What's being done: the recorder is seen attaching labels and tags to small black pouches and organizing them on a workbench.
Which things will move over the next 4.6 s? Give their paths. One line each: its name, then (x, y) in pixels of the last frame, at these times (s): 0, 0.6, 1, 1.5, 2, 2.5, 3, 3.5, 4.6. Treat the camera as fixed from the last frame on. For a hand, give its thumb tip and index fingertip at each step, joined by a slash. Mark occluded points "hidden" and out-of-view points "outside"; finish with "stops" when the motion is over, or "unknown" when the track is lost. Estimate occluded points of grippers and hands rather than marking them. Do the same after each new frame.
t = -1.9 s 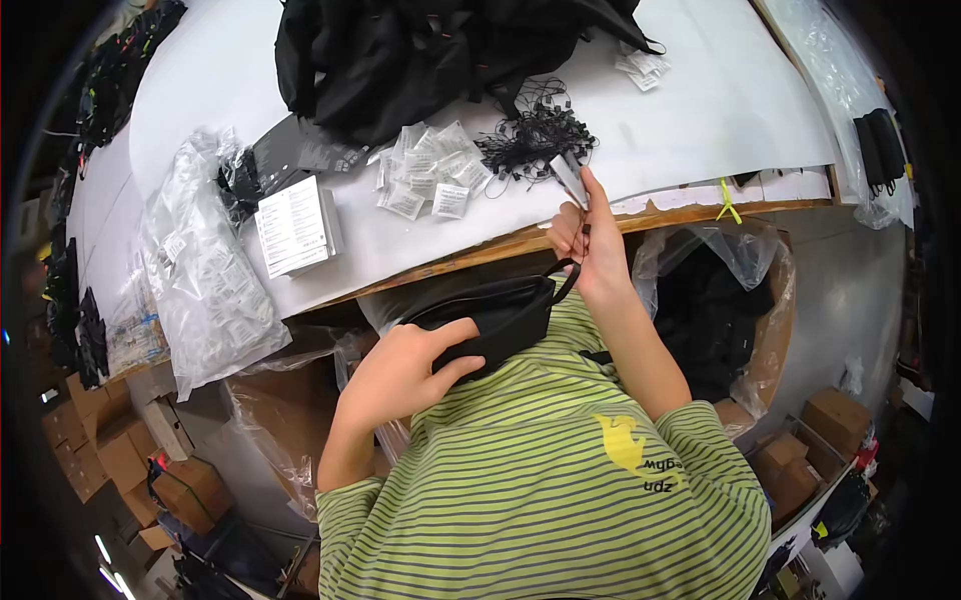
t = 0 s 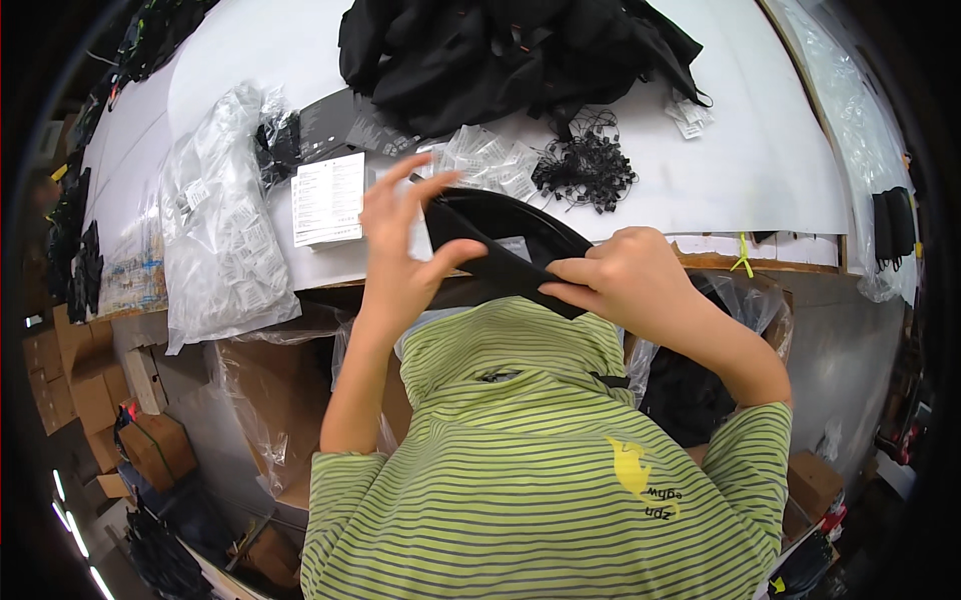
black zip pouch: (508, 252) (446, 226) (518, 275) (448, 227) (495, 230) (485, 278) (489, 277) (506, 272) (725, 181)
left hand: (481, 248)/(438, 183) (432, 225)/(430, 197) (526, 269)/(519, 243) (429, 204)/(446, 195) (435, 242)/(395, 201) (428, 242)/(433, 231) (434, 253)/(436, 243) (455, 243)/(452, 243) (566, 509)/(594, 520)
right hand: (558, 294)/(568, 278) (588, 213)/(561, 247) (571, 184)/(570, 170) (541, 276)/(548, 253) (549, 269)/(547, 222) (557, 281)/(553, 236) (567, 258)/(559, 233) (555, 261)/(557, 231) (717, 214)/(722, 190)

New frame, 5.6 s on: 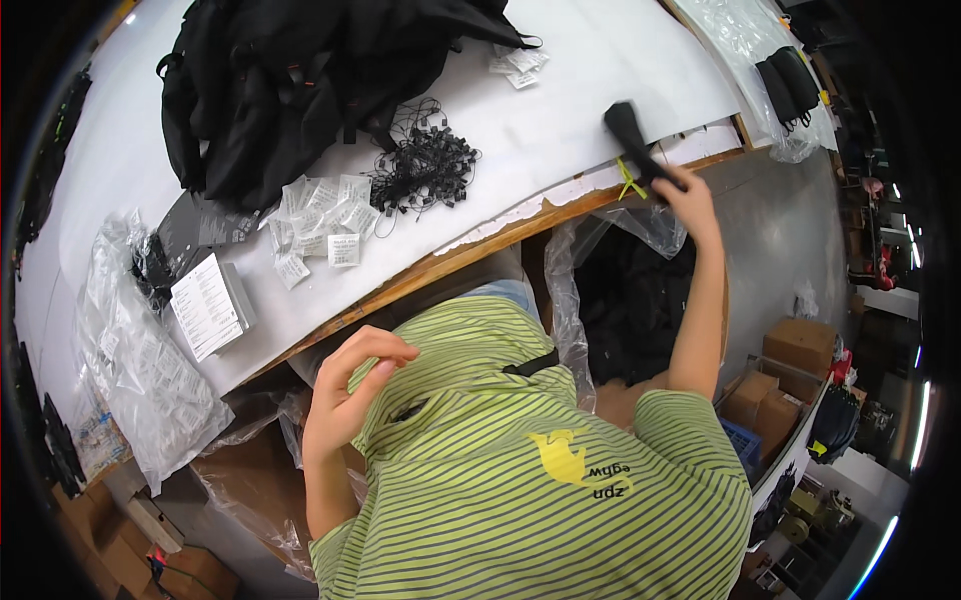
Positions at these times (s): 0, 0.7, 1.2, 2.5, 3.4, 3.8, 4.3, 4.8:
black zip pouch: (634, 144) (604, 256) (667, 120) (590, 91) (590, 91) (583, 78) (450, 328) (396, 311)
left hand: (392, 367)/(408, 357) (422, 354)/(434, 339) (439, 363)/(449, 348) (437, 354)/(444, 339) (215, 319)/(180, 325) (204, 324)/(161, 334) (407, 325)/(399, 278) (369, 329)/(344, 284)
right hand: (662, 180)/(662, 167) (640, 254)/(622, 239) (684, 154)/(676, 142) (511, 130)/(515, 115) (548, 155)/(553, 142) (591, 102)/(603, 74) (490, 275)/(468, 288) (456, 278)/(432, 245)

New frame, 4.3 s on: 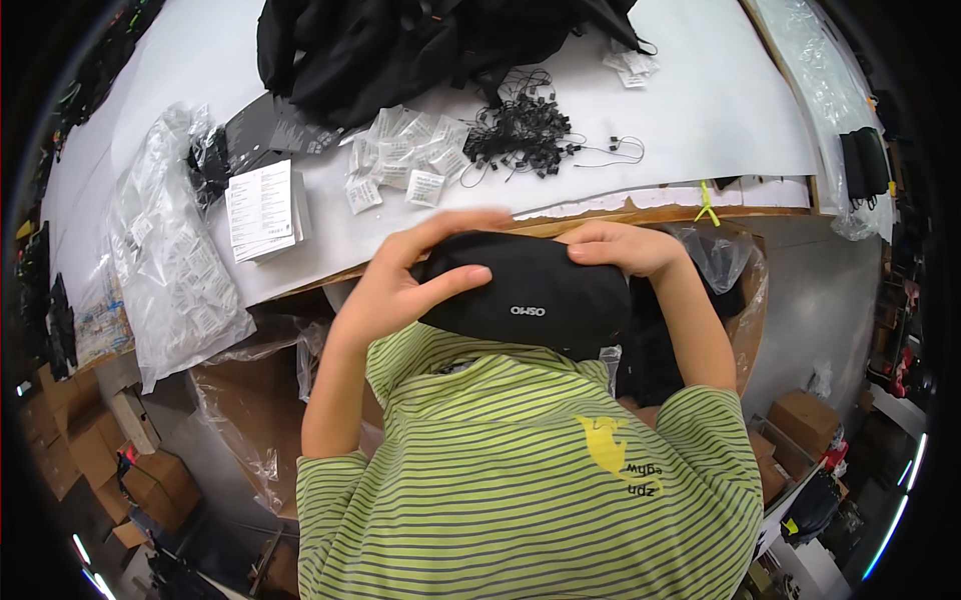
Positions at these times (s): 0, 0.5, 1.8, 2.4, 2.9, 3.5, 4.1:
black zip pouch: (526, 292) (476, 261) (446, 263) (428, 278) (435, 299) (444, 280) (433, 272)
left hand: (484, 277)/(489, 229) (437, 273)/(422, 222) (389, 268)/(376, 240) (444, 289)/(429, 251) (445, 285)/(429, 278) (449, 292)/(447, 258) (423, 296)/(386, 235)
right hand: (569, 255)/(539, 263) (536, 248)/(523, 209) (527, 249)/(524, 229) (482, 292)/(487, 274) (468, 302)/(468, 255) (479, 256)/(485, 241) (494, 270)/(495, 252)

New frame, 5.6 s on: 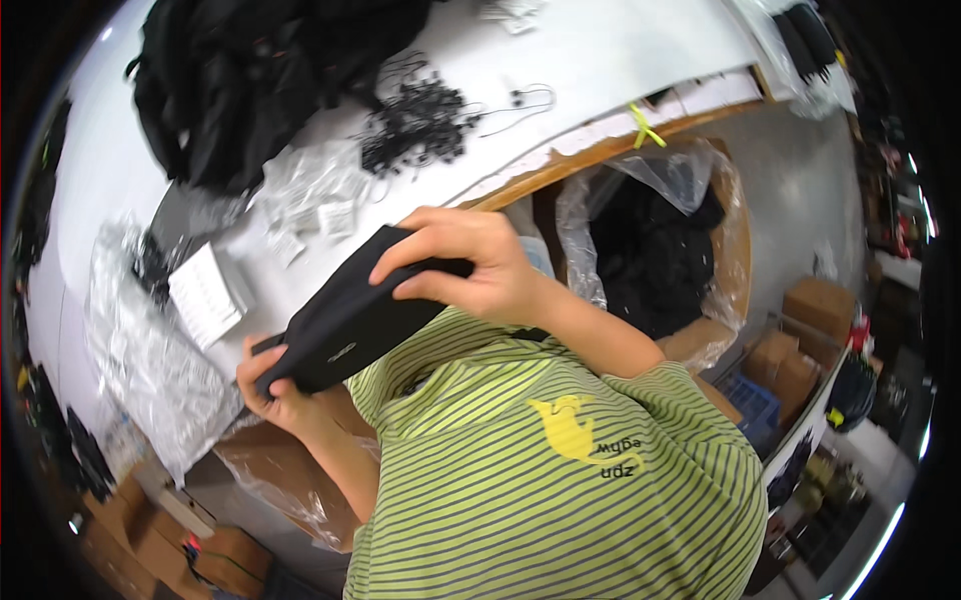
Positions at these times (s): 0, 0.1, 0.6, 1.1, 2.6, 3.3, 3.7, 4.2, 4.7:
black zip pouch: (357, 312) (373, 303) outside (595, 24) (596, 36) stops
black zip pouch: hidden hidden hidden hidden hidden hidden hidden (267, 31) (304, 126)
white printed tag card: (204, 295) (204, 295) (204, 295) (212, 282) (328, 270) (354, 308) (424, 271) (460, 203) hidden
dark gray tag card: hidden hidden hidden hidden hidden (361, 305) (380, 251) (407, 185) (409, 231)
black tag string: hidden hidden hidden hidden (373, 205) (367, 250) (380, 250) (434, 168) (371, 204)
left hand: (282, 386)/(279, 352) (291, 381)/(285, 339) (208, 349)/(196, 333) (211, 313)/(190, 317) (371, 289)/(290, 248) (331, 293)/(341, 278) (365, 248)/(366, 249) (306, 84)/(294, 86) (361, 217)/(358, 203)
right hand: (408, 294)/(391, 272) (418, 284)/(406, 264) (642, 68)/(650, 49) (599, 58)/(621, 36) (375, 210)/(379, 201) (371, 250)/(371, 238) (388, 248)/(391, 247) (437, 174)/(433, 174) (386, 210)/(383, 201)

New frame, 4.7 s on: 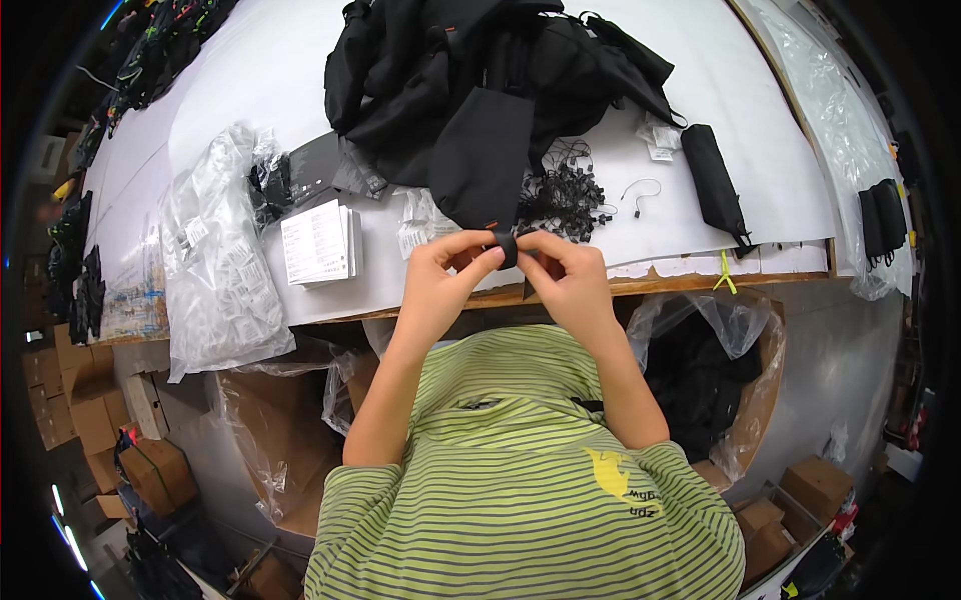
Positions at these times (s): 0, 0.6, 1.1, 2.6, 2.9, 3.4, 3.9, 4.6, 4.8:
black zip pouch: (483, 159) (476, 171) (478, 174) (453, 217) (478, 234) (474, 268) (473, 287) (469, 310) (465, 312)
dark gray tag card: (529, 282) (524, 245) (522, 251) (527, 346) hidden hidden hidden hidden (522, 390)
black tag string: (508, 247) (512, 254) (523, 275) hidden hidden hidden hidden hidden hidden
left hand: (497, 254)/(496, 241) (485, 270)/(481, 267) (509, 284)/(502, 284) (441, 250)/(428, 212) (503, 297)/(463, 218) (449, 296)/(464, 274) (442, 313)/(445, 307) (440, 329)/(453, 315) (441, 338)/(431, 321)
right hand: (518, 257)/(518, 250) (554, 254)/(560, 244) (532, 274)/(534, 271) (507, 254)/(496, 264) (517, 260)/(509, 251) (519, 276)/(517, 262) (515, 288)/(516, 275) (519, 296)/(502, 267) (548, 360)/(522, 298)

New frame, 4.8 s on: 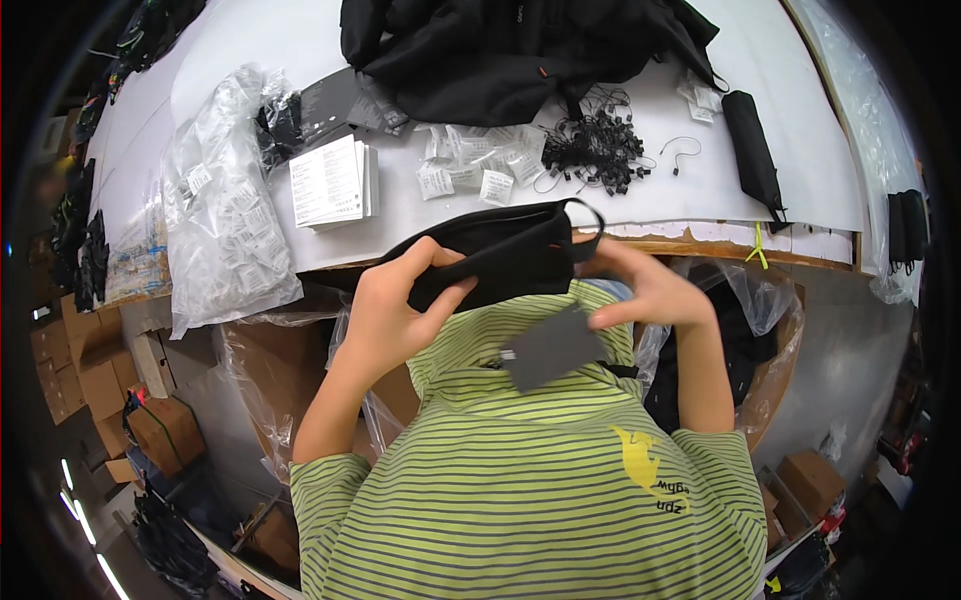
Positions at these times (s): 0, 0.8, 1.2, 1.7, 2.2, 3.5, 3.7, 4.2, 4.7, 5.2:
black zip pouch: (493, 258) (491, 299) (521, 330) (525, 334) (525, 332) (503, 321) (489, 319) (503, 258) (458, 210) (445, 202)
white printed tag card: hidden hidden (622, 161) (595, 154) (573, 161) hidden hidden hidden hidden hidden
dark gray tag card: (551, 348) (637, 236) (605, 160) (610, 145) (597, 145) hidden hidden hidden hidden hidden
black tag string: hidden (580, 238) (595, 232) (616, 225) (603, 234) hidden hidden hidden hidden hidden
small white desiccant packet: (435, 183) (435, 183) (435, 183) (435, 183) (435, 183) (435, 183) (439, 180) (416, 154) (478, 211) hidden
left hand: (464, 286)/(454, 266) (465, 309)/(478, 299) (495, 352)/(496, 345) (504, 352)/(502, 343) (499, 353)/(491, 337) (476, 276)/(468, 265) (463, 183)/(445, 166) (432, 156)/(421, 155) (416, 241)/(399, 190) (461, 213)/(443, 185)
right hand: (582, 317)/(555, 246) (640, 244)/(628, 229) (634, 165)/(611, 181) (624, 151)/(599, 165) (618, 148)/(599, 176) (536, 353)/(544, 328) (538, 354)/(552, 331) (553, 293)/(567, 278) (525, 267)/(533, 245) (566, 212)/(560, 221)

